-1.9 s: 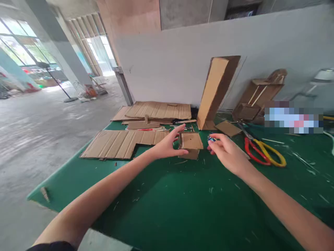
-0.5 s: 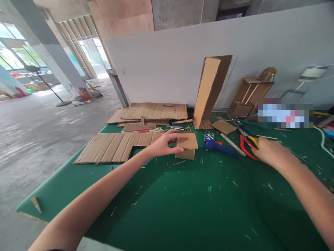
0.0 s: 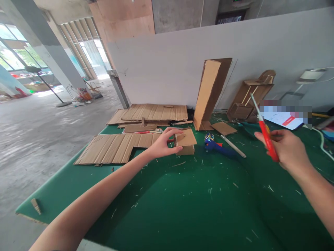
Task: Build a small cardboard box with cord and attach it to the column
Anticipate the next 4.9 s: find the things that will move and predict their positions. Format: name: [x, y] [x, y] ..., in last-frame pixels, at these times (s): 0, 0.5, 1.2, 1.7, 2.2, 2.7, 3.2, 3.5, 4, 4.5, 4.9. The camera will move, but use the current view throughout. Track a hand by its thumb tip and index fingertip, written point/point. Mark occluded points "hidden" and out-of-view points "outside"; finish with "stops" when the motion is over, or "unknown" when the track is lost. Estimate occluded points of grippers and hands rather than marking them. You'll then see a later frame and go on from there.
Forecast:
small cardboard box: [185, 142] [175, 127] [176, 128] [176, 128] [177, 129] [177, 129] [179, 131] [180, 131] [178, 130] [170, 128] [159, 123]
red and yellow scissors: [264, 127] [245, 137] [212, 154] [212, 155] [211, 156] [210, 156] [211, 157] [211, 157] [213, 151] [213, 151] [207, 166]
left hand: [182, 148]/[184, 134] [177, 139]/[173, 127] [178, 140]/[174, 129] [179, 140]/[176, 130] [179, 141]/[177, 131] [179, 141]/[177, 131] [181, 144]/[179, 133] [181, 145]/[180, 134] [177, 144]/[174, 129] [166, 136]/[163, 111] [156, 131]/[155, 110]

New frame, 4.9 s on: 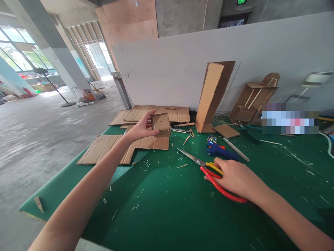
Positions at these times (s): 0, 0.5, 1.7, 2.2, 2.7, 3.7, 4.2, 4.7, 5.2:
small cardboard box: [161, 125] [171, 134] [184, 150] [180, 143] [180, 147] [179, 149] [179, 148] [183, 149] [179, 135]
red and yellow scissors: [210, 169] [214, 163] [220, 150] [217, 156] [215, 157] [216, 159] [220, 150] [226, 149] [216, 155]
left hand: [158, 133]/[158, 112] [162, 137]/[166, 115] [182, 153]/[185, 139] [175, 138]/[177, 131] [176, 139]/[177, 132] [176, 139]/[177, 132] [176, 141]/[179, 135] [178, 163]/[181, 137] [185, 145]/[171, 130]
right hand: [207, 174]/[219, 174] [212, 166]/[223, 166] [212, 158]/[217, 152] [212, 163]/[220, 149] [211, 163]/[218, 152] [212, 165]/[223, 156] [214, 156]/[223, 155] [218, 154]/[217, 153] [211, 162]/[223, 156]

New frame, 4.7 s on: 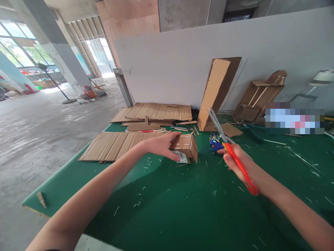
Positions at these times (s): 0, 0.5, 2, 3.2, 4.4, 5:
small cardboard box: [185, 148] [181, 133] [181, 138] [183, 139] [184, 139] [186, 141]
red and yellow scissors: [230, 149] [219, 154] [216, 159] stops
left hand: [181, 161]/[183, 135] [188, 143]/[174, 128] [191, 148]/[173, 134] [191, 149]/[174, 134] [191, 151]/[175, 134] [193, 153]/[177, 135]
right hand: [222, 153]/[220, 152] [214, 161]/[226, 155] [213, 164]/[226, 164] [208, 164]/[223, 162] [208, 163]/[222, 162] [211, 162]/[224, 162]

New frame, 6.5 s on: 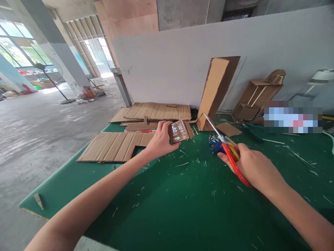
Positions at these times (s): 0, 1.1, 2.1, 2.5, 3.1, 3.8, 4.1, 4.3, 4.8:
small cardboard box: [180, 131] [183, 140] [183, 140] [183, 140] [181, 141] [183, 145] stops
red and yellow scissors: [226, 146] [221, 154] [220, 154] [219, 154] [218, 155] [217, 157] stops
left hand: [179, 143]/[173, 124] [180, 132]/[179, 141] [181, 132]/[177, 143] [181, 132]/[177, 143] [179, 132]/[176, 141] [183, 137]/[178, 146] stops
right hand: [219, 153]/[233, 155] [216, 159]/[230, 154] [215, 159]/[229, 155] [214, 159]/[229, 158] [213, 163]/[228, 160] [210, 163]/[226, 160] [212, 161]/[226, 159] stops

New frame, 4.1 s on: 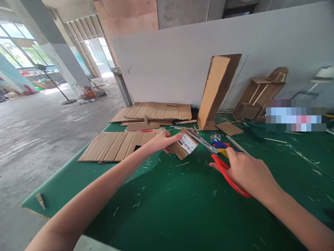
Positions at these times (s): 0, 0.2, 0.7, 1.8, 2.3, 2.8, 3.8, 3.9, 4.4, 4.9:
small cardboard box: [184, 144] [184, 145] [184, 145] [183, 145] [186, 147] [186, 147] [187, 148] [186, 148] [187, 146] [176, 141]
red and yellow scissors: [219, 156] [218, 157] [218, 158] [217, 158] [218, 158] [218, 158] [218, 157] [218, 157] [225, 151] [220, 153]
left hand: [183, 136]/[178, 145] [183, 136]/[178, 145] [182, 136]/[178, 145] [181, 136]/[177, 146] [185, 139]/[179, 148] [185, 137]/[180, 147] [185, 139]/[180, 147] [185, 138]/[179, 147] [182, 142]/[181, 142] [167, 148]/[175, 127]
right hand: [213, 161]/[228, 158] [213, 161]/[227, 158] [213, 160]/[226, 160] [209, 163]/[224, 161] [209, 164]/[225, 162] [211, 163]/[226, 162] [213, 161]/[225, 161] [213, 161]/[226, 161] [217, 154]/[230, 159] [213, 158]/[227, 162]

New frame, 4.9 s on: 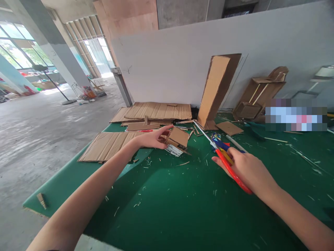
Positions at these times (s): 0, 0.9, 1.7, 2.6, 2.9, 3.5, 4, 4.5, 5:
small cardboard box: [176, 141] [174, 147] [189, 140] [174, 125] [176, 127] [179, 128] [180, 129] [182, 133] [182, 133]
left hand: [168, 148]/[175, 127] [169, 151]/[178, 131] [186, 156]/[185, 124] [180, 139]/[163, 116] [184, 142]/[165, 118] [186, 142]/[168, 118] [187, 142]/[170, 119] [187, 145]/[172, 123] [187, 146]/[172, 123]
right hand: [213, 158]/[228, 162] [212, 154]/[224, 161] [206, 160]/[212, 161] [212, 161]/[218, 162] [210, 161]/[215, 163] [210, 164]/[216, 161] [210, 160]/[217, 162] [210, 161]/[221, 165] [208, 161]/[219, 164]

